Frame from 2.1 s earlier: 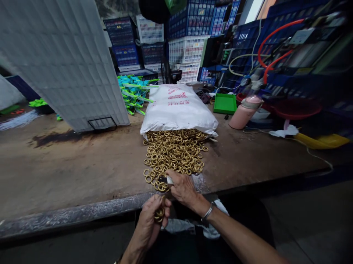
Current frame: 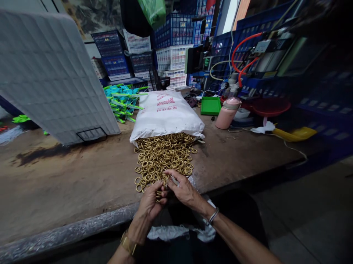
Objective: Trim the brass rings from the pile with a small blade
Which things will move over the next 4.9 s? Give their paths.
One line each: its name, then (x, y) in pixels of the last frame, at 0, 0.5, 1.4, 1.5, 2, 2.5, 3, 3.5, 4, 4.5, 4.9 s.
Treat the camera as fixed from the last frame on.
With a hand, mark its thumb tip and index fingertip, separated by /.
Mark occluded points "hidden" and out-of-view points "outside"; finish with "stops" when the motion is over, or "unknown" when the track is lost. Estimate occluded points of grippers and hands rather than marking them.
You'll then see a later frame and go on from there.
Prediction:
small blade with white-wrapped handle: (174, 180) (174, 177) (172, 176) (172, 176) (170, 187) (167, 186) (173, 181) stops
handful of brass rings: (159, 196) (156, 193) hidden hidden hidden hidden hidden (153, 203) stops
brass ring: (165, 178) (165, 182) (164, 188) (164, 188) (162, 187) (160, 189) (163, 191) hidden hidden hidden hidden
left hand: (163, 181)/(161, 185) (157, 177)/(156, 179) (163, 184)/(163, 188) (162, 183)/(162, 189) (160, 183)/(160, 188) (159, 186)/(160, 191) (161, 192)/(161, 197) (155, 187)/(156, 191) (157, 187)/(156, 188) stops
right hand: (168, 180)/(163, 175) (167, 175)/(172, 183) (165, 179)/(169, 184) (165, 178)/(169, 184) (174, 190)/(170, 191) (176, 194)/(169, 189) (175, 186)/(172, 185) (161, 184)/(164, 190) stops

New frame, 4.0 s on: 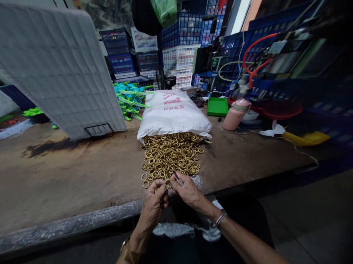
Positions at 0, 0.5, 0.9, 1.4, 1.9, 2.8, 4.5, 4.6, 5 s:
small blade with white-wrapped handle: (178, 180) (180, 177) (179, 178) (176, 177) (176, 176) (179, 173) (170, 188) (166, 190) (161, 190)
handful of brass rings: (162, 199) (161, 200) (160, 200) (161, 200) (163, 199) (165, 198) (175, 238) hidden hidden
left hand: (166, 184)/(164, 185) (166, 185)/(165, 185) (164, 184)/(164, 185) (163, 184)/(163, 188) (164, 183)/(166, 188) (166, 184)/(168, 188) (185, 224)/(183, 228) (185, 216)/(184, 221) (186, 208)/(189, 216)
right hand: (170, 181)/(173, 186) (172, 180)/(173, 185) (172, 180)/(174, 186) (167, 178)/(171, 185) (167, 179)/(171, 185) (170, 178)/(172, 184) (175, 192)/(170, 191) (169, 194)/(164, 189) (167, 193)/(163, 187)

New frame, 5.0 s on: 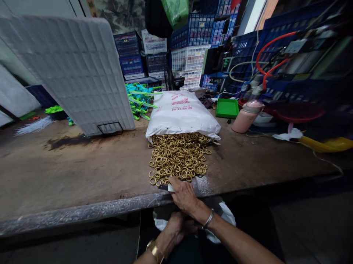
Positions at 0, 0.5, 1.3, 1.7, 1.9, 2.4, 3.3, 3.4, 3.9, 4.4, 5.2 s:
small blade with white-wrapped handle: (168, 188) (178, 180) (169, 171) (171, 170) (172, 168) (168, 168) (182, 169) (183, 172) (186, 184) (188, 183) (181, 182)
brass ring: hidden hidden hidden hidden hidden hidden (173, 178) (175, 180) (179, 184) (181, 191) hidden
left hand: (192, 207)/(195, 215) (169, 203)/(171, 199) (158, 170)/(156, 163) (156, 171)/(155, 166) (155, 171)/(155, 167) (153, 170)/(152, 168) (173, 178)/(174, 179) (175, 180)/(176, 183) (178, 183)/(179, 189) (180, 192)/(184, 200) (173, 185)/(173, 188)
right hand: (173, 190)/(169, 185) (183, 183)/(178, 177) (174, 175)/(172, 173) (177, 174)/(175, 173) (177, 172)/(175, 170) (174, 172)/(171, 172) (174, 171)/(177, 176) (175, 173)/(178, 178) (188, 188)/(184, 190) (195, 188)/(188, 186) (185, 185)/(182, 183)

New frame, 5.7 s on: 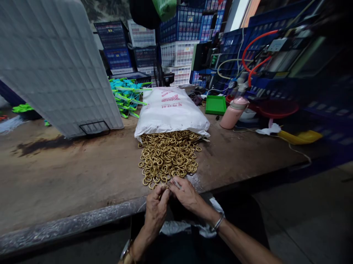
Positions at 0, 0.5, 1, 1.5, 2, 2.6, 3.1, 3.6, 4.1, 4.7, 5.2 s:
small blade with white-wrapped handle: (175, 183) (177, 181) (173, 186) (163, 179) (168, 177) (174, 181) (175, 176) (175, 175) (176, 176) (168, 185) (174, 178)
handful of brass rings: hidden hidden hidden (151, 209) (151, 207) hidden hidden hidden (161, 194) (158, 199) (156, 203)
brass ring: hidden hidden hidden hidden hidden (167, 185) (166, 182) (165, 182) (165, 183) (160, 185) hidden
left hand: (171, 190)/(172, 192) (167, 189)/(169, 196) (165, 192)/(166, 201) (155, 191)/(155, 189) (156, 190)/(156, 193) (166, 182)/(166, 188) (165, 180)/(166, 184) (165, 180)/(166, 189) (161, 181)/(162, 187) (160, 181)/(160, 185) (160, 183)/(160, 189)
right hand: (168, 183)/(172, 190) (173, 182)/(174, 190) (181, 193)/(175, 189) (166, 182)/(167, 178) (171, 180)/(169, 178) (171, 182)/(170, 182) (168, 176)/(171, 186) (166, 177)/(169, 182) (169, 177)/(170, 183) (176, 192)/(168, 187) (170, 178)/(171, 186)

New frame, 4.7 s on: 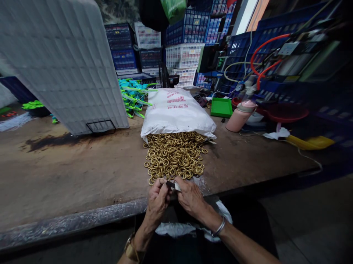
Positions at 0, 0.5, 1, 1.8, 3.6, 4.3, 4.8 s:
small blade with white-wrapped handle: (174, 186) (181, 179) (179, 181) (177, 182) (167, 181) (185, 197) (191, 191)
brass ring: hidden hidden hidden hidden hidden (175, 204) (183, 202)
right hand: (183, 193)/(175, 188) (176, 179)/(177, 187) (171, 181)/(173, 187) (169, 182)/(175, 190) (170, 184)/(168, 182) (177, 197)/(179, 201) (186, 192)/(187, 201)

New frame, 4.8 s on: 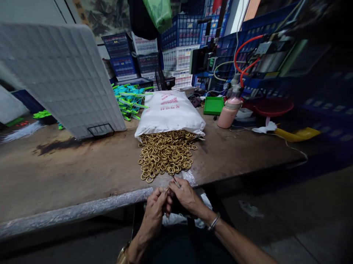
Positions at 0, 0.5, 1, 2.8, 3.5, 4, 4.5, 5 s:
small blade with white-wrapped handle: (176, 182) (175, 184) (194, 152) hidden (178, 178) (174, 188) (186, 178) (186, 172)
brass ring: (168, 191) (173, 187) (183, 197) hidden hidden hidden hidden hidden
brass ring: hidden hidden hidden (171, 183) (171, 184) (169, 187) (168, 192) (166, 200)
brass ring: hidden hidden hidden (188, 173) (188, 173) (188, 173) (188, 173) (180, 176)
left hand: (166, 190)/(169, 198) (176, 188)/(175, 195) (184, 192)/(184, 195) (169, 185)/(171, 185) (170, 182)/(171, 191) (170, 182)/(169, 190) (166, 190)/(171, 203) (168, 189)/(169, 192)
right hand: (171, 183)/(172, 191) (185, 190)/(178, 187) (193, 154)/(193, 154) unknown

